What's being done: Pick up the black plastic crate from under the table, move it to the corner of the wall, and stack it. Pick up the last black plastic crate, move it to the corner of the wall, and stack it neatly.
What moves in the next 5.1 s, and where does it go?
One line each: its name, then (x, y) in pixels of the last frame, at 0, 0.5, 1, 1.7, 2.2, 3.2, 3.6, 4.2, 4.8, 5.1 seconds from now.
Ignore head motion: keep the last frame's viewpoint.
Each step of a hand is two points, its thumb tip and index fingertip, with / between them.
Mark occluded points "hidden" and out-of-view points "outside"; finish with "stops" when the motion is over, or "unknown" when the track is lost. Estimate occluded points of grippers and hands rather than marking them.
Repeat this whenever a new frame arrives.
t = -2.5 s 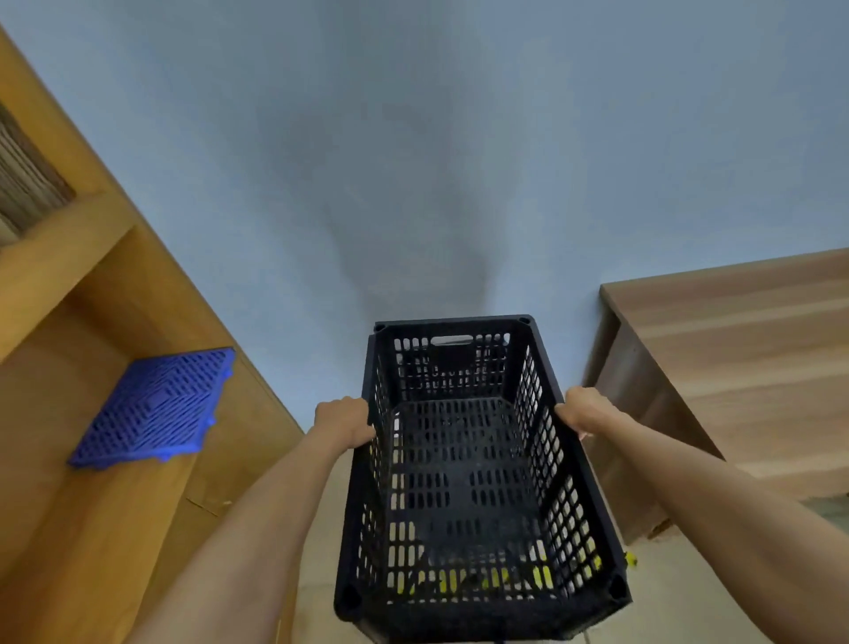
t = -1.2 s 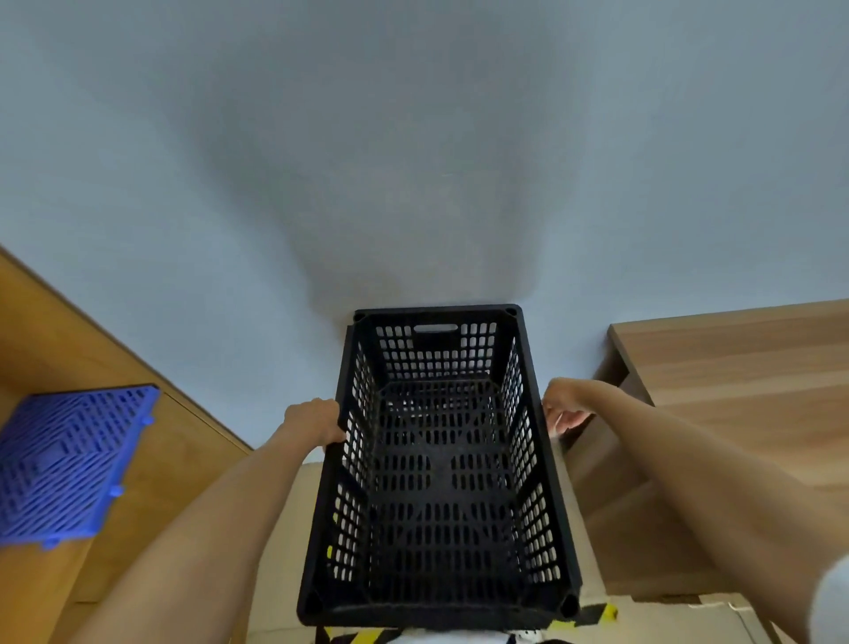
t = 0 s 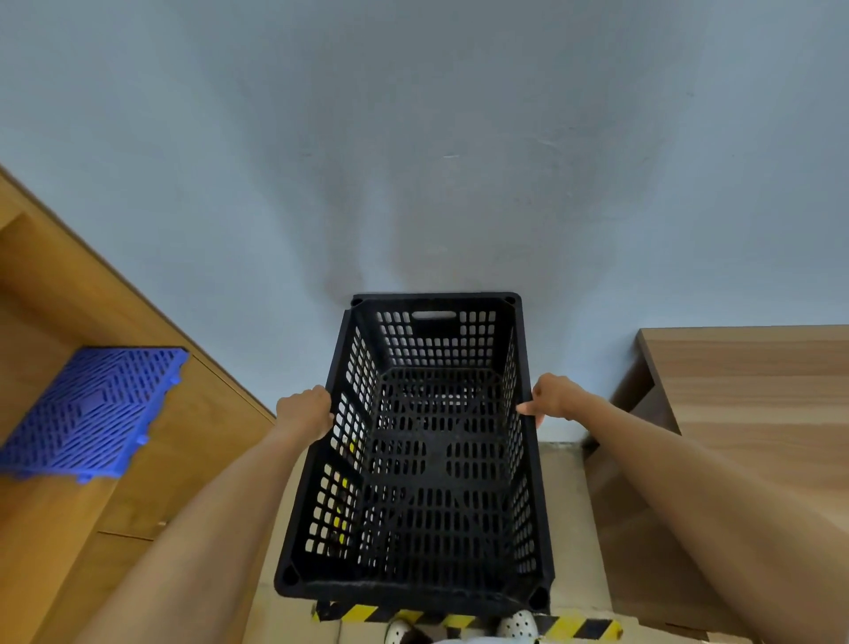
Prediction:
black plastic crate: (427, 449) (426, 448) (419, 450) (414, 455) (434, 383) stops
left hand: (329, 409)/(316, 398) (326, 408)/(315, 395) (328, 411)/(316, 401) (412, 459)/(405, 450) (603, 554)/(612, 531) unknown
right hand: (518, 406)/(539, 420) (519, 405)/(538, 415) (531, 434)/(540, 420) (533, 549)/(570, 535) outside unknown

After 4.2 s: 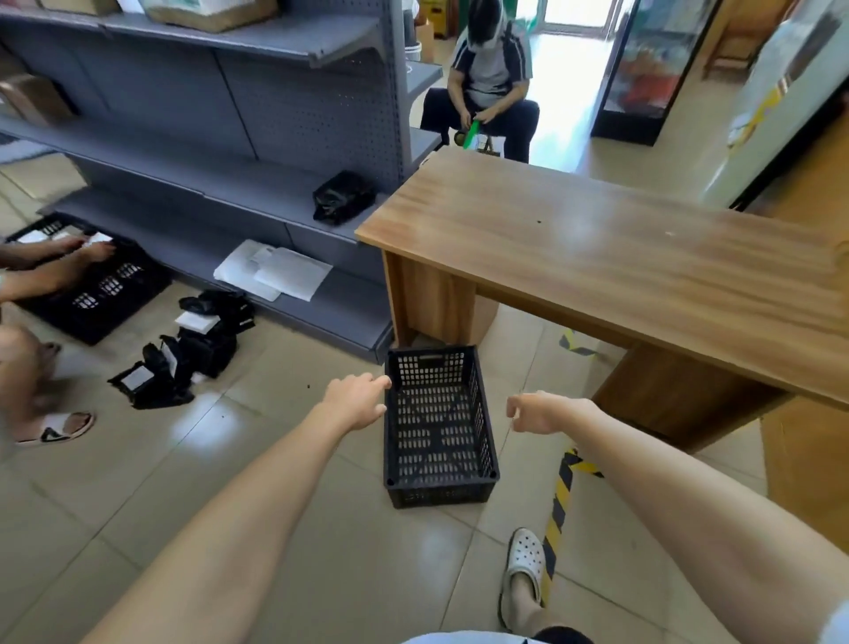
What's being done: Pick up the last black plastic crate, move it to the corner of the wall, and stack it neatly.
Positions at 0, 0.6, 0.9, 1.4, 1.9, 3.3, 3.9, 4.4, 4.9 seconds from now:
black plastic crate: (438, 425) (438, 425) (438, 425) (438, 425) (437, 423) (366, 414) (283, 455) (258, 557) outside
left hand: (386, 404)/(387, 382) (423, 361)/(420, 353) (398, 343)/(395, 336) (391, 350)/(383, 344) (405, 401)/(386, 394) (315, 411)/(305, 437) (183, 489)/(177, 523) outside outside
right hand: (513, 422)/(512, 415) (527, 360)/(527, 361) (475, 331)/(476, 336) (466, 335)/(467, 343) (474, 379)/(481, 379) (370, 315)/(375, 309) (249, 326)/(263, 324) (130, 442)/(138, 439) outside

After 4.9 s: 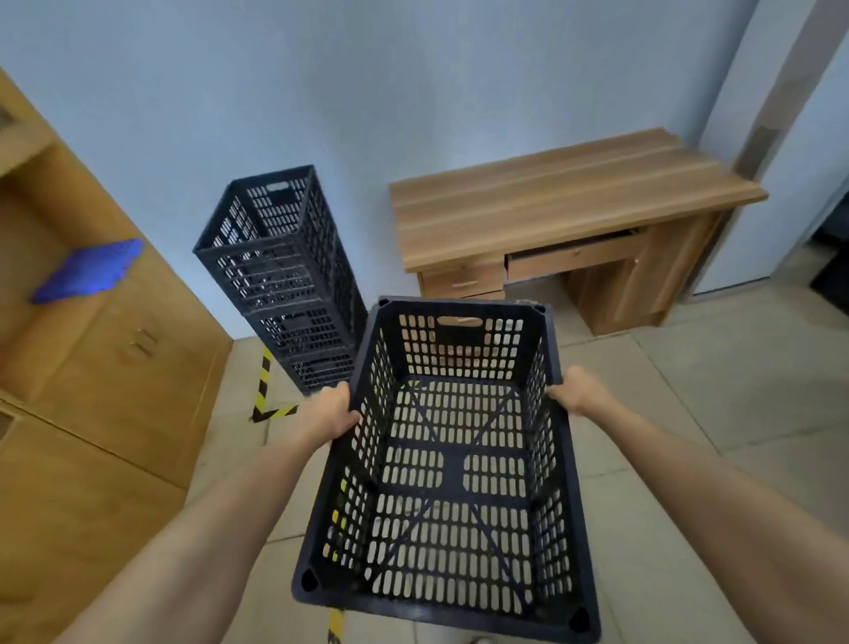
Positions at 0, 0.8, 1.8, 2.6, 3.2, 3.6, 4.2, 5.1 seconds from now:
black plastic crate: (454, 462) (363, 282) (238, 175) (245, 163) (240, 172) (233, 174) (239, 171) (231, 171)
left hand: (359, 411)/(344, 399) (269, 226)/(254, 222) (159, 107)/(143, 109) (176, 111)/(165, 113) (166, 123)/(156, 125) (159, 129)/(150, 128) (167, 137)/(154, 124) (171, 131)/(149, 119)
right hand: (548, 389)/(557, 397) (431, 192)/(441, 194) (295, 101)/(302, 108) (283, 89)/(291, 100) (270, 103)/(282, 100) (267, 106)/(272, 105) (273, 100)/(282, 98) (271, 108)/(279, 103)

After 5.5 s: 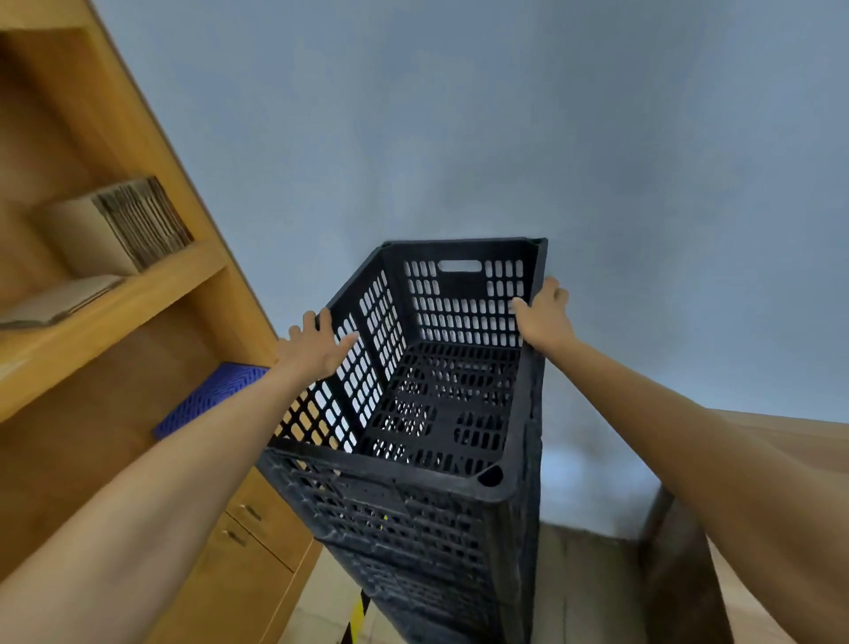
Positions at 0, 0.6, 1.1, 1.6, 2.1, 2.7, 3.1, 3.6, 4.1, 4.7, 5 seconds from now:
black plastic crate: (424, 591) (424, 591) (517, 492) (512, 493) (510, 511) (540, 591) outside (566, 641) (576, 637) (545, 632) (508, 636)
black plastic crate: (418, 398) (464, 388) (484, 374) (477, 378) (474, 387) (501, 454) (537, 504) (547, 508) (561, 500) (523, 489) (478, 481)
black plastic crate: (444, 629) (444, 629) (620, 555) (610, 560) (596, 595) outside outside outside outside outside outside
black plastic crate: outside outside (587, 598) (583, 605) (571, 633) outside outside outside outside outside outside
left hand: (355, 331)/(324, 307) (570, 319)/(521, 325) (554, 341)/(513, 374) (530, 366)/(511, 352) (523, 394)/(521, 386) (556, 463)/(526, 469) (562, 511)/(531, 501) (523, 487)/(492, 571) (451, 533)/(468, 538) (442, 473)/(427, 545) (406, 463)/(386, 532)
right hand: (521, 300)/(549, 278) (554, 308)/(532, 285) (546, 326)/(525, 304) (545, 324)/(527, 306) (549, 333)/(536, 314) (583, 417)/(585, 376) (604, 469)/(614, 411) (579, 486)/(577, 411) (589, 481)/(588, 428) (541, 478)/(582, 443) (496, 464)/(531, 423)

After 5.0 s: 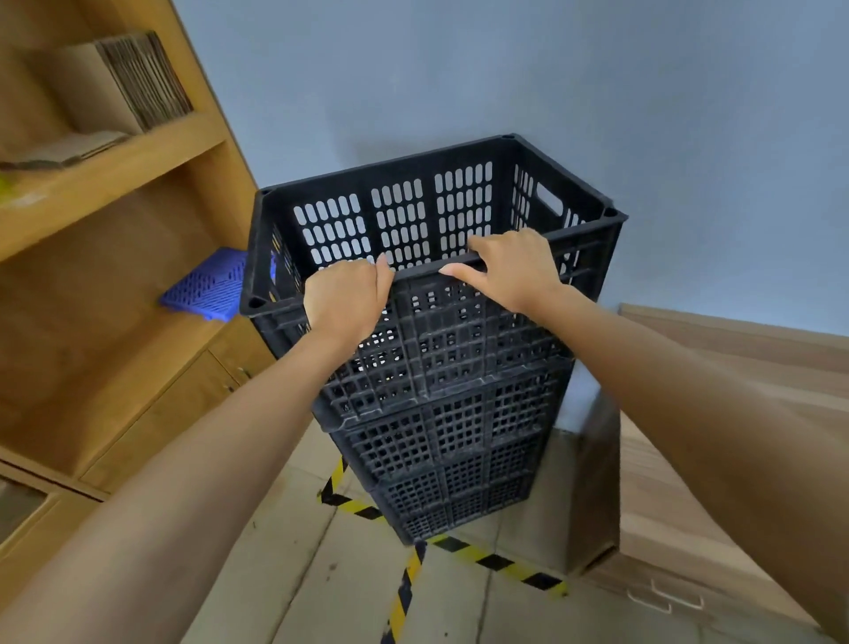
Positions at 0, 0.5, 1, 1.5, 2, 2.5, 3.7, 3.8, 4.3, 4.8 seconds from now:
black plastic crate: (448, 425) (398, 418) (379, 386) (351, 368) (303, 362) (295, 344) (322, 325) (326, 325) (339, 324) (314, 308)
black plastic crate: (431, 279) (398, 277) (382, 256) (358, 244) (330, 243) (325, 229) (353, 217) (353, 218) (360, 214) (348, 206)
black plastic crate: (454, 482) (391, 473) (372, 434) (343, 409) (286, 402) (280, 377) (305, 357) (309, 357) (325, 355) (297, 337)
black plastic crate: (458, 514) (389, 504) (370, 460) (339, 432) (276, 425) (270, 396) (295, 374) (300, 375) (317, 373) (288, 353)
left hand: (377, 256)/(358, 305) (354, 248)/(332, 292) (321, 224)/(304, 266) (298, 211)/(281, 248) (291, 211)/(269, 247) (286, 193)/(265, 227) (313, 187)/(299, 220) (311, 188)/(298, 220) (310, 181)/(299, 213) (308, 174)/(295, 204)
right hand: (445, 264)/(480, 250) (415, 259)/(461, 259) (380, 247)/(427, 253) (344, 238)/(391, 230) (326, 239)/(368, 210) (319, 237)/(356, 213) (356, 221)/(401, 214) (355, 224)/(400, 214) (355, 219)/(397, 212) (340, 214)/(388, 204)

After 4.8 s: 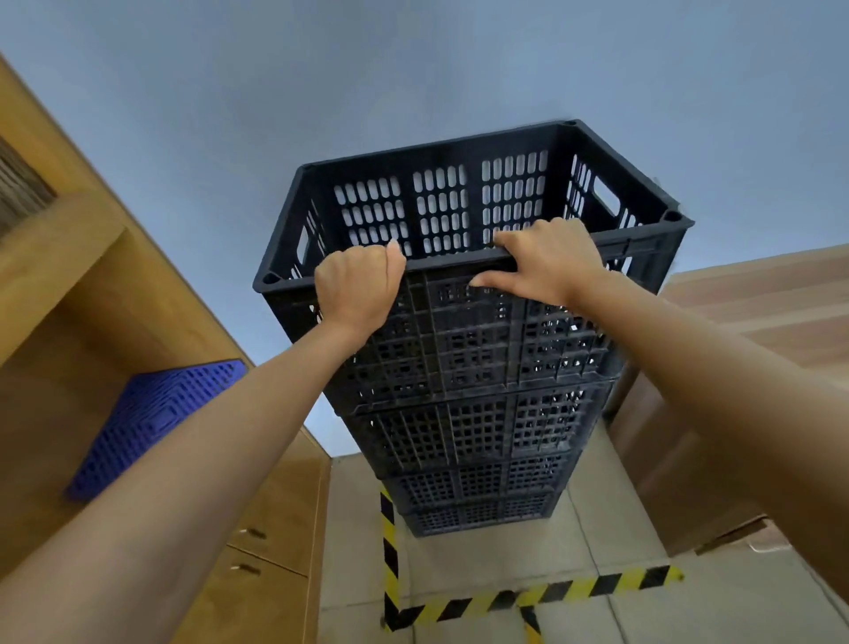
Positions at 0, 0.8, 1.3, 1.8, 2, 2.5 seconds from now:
black plastic crate: (475, 428) (500, 459) (506, 435) (533, 473) (525, 461) (512, 442)
black plastic crate: (467, 268) (484, 288) (480, 266) (498, 297) (491, 291) (480, 268)
black plastic crate: (478, 482) (509, 518) (517, 495) (542, 527) (539, 521) (526, 505)
black plastic crate: (482, 514) (513, 553) (528, 535) (552, 563) (551, 560) (537, 546)
left hand: (388, 240)/(374, 288) (398, 274)/(384, 325) (371, 282)/(387, 263) (381, 300)/(391, 335) (364, 312)/(377, 318) (397, 248)/(390, 286)
right hand: (470, 283)/(508, 249) (488, 310)/(521, 274) (477, 277)/(524, 255) (490, 323)/(540, 301) (486, 309)/(539, 288) (482, 278)/(506, 253)

